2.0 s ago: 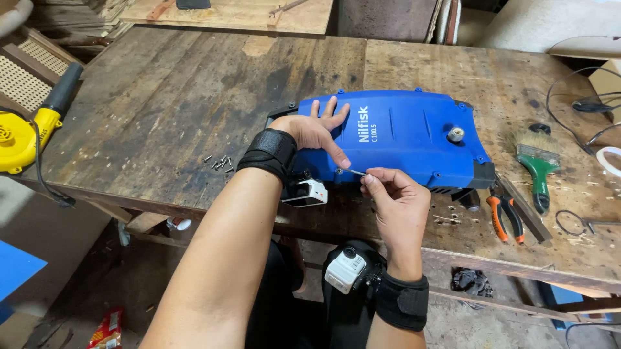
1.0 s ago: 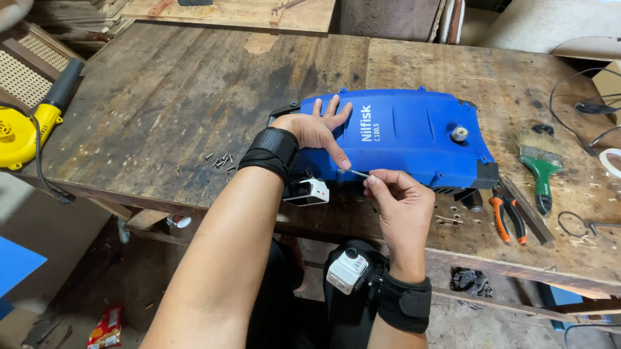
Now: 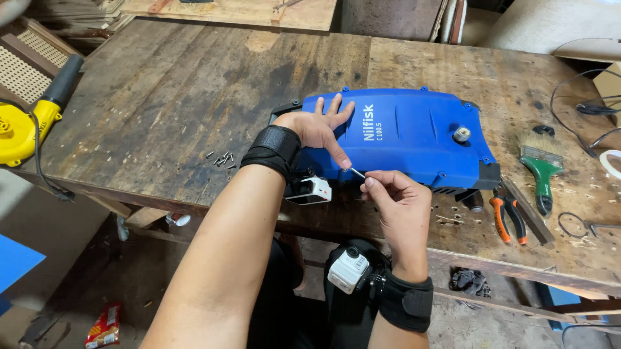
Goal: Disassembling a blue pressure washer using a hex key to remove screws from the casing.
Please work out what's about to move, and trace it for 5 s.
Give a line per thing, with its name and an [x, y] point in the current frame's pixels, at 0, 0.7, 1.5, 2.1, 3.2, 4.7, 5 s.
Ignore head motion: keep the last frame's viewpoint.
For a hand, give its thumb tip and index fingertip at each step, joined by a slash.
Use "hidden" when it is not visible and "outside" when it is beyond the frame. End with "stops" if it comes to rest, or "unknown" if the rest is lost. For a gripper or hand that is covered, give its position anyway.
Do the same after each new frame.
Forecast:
silver L-shaped hex key: [358, 173] [363, 175] [362, 166] [360, 161] [363, 162] [371, 160] [370, 156]
left hand: [345, 173]/[349, 104] [348, 172]/[348, 103] [347, 173]/[348, 105] [346, 173]/[348, 105] [347, 171]/[351, 104] [349, 167]/[351, 172] [348, 172]/[347, 172]
right hand: [369, 179]/[368, 173] [379, 187]/[378, 177] [379, 164]/[384, 164] [370, 155]/[382, 152] [363, 170]/[366, 163] [380, 176]/[381, 162] [397, 171]/[397, 160]

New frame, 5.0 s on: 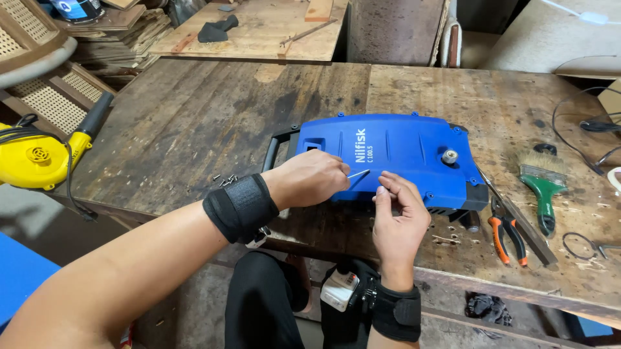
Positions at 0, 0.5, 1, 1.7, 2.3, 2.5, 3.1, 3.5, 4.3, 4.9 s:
silver L-shaped hex key: [356, 174] [346, 163] [333, 178] [326, 177] [327, 187] [327, 190] [372, 183] [351, 160] [328, 180] [331, 179]
left hand: [336, 189]/[335, 190] [328, 189]/[341, 184] [331, 185]/[342, 176] [320, 182]/[321, 169] [298, 198]/[320, 186] [306, 210]/[319, 205] [358, 194]/[355, 194] [348, 167]/[359, 161] [315, 177]/[316, 176] [312, 178]/[320, 177]

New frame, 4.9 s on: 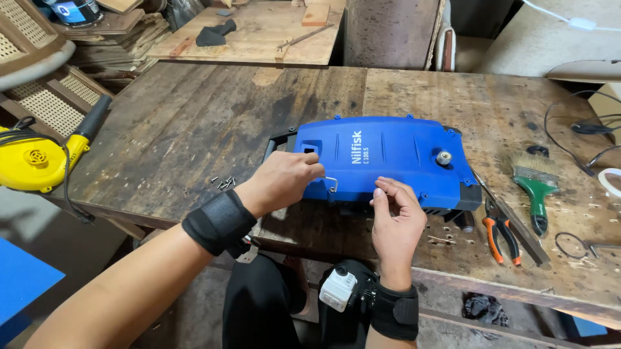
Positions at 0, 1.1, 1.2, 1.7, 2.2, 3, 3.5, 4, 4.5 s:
silver L-shaped hex key: [329, 178] [324, 182] [325, 183] [327, 198] [325, 181] [325, 189] [324, 180] stops
left hand: [309, 178]/[318, 177] [302, 185]/[310, 181] [303, 185]/[311, 181] [308, 201]/[308, 198] [304, 187]/[313, 181] [304, 191]/[314, 187] [304, 186]/[310, 185] stops

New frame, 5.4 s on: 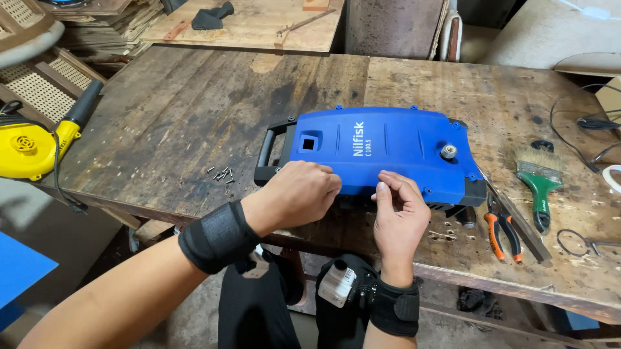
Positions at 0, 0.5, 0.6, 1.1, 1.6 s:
silver L-shaped hex key: [348, 180] [360, 184] [362, 172] [332, 169] [328, 177]
left hand: [333, 190]/[324, 194] [352, 186]/[345, 183] [353, 177]/[349, 177] [326, 166]/[324, 167] [312, 182]/[317, 178]

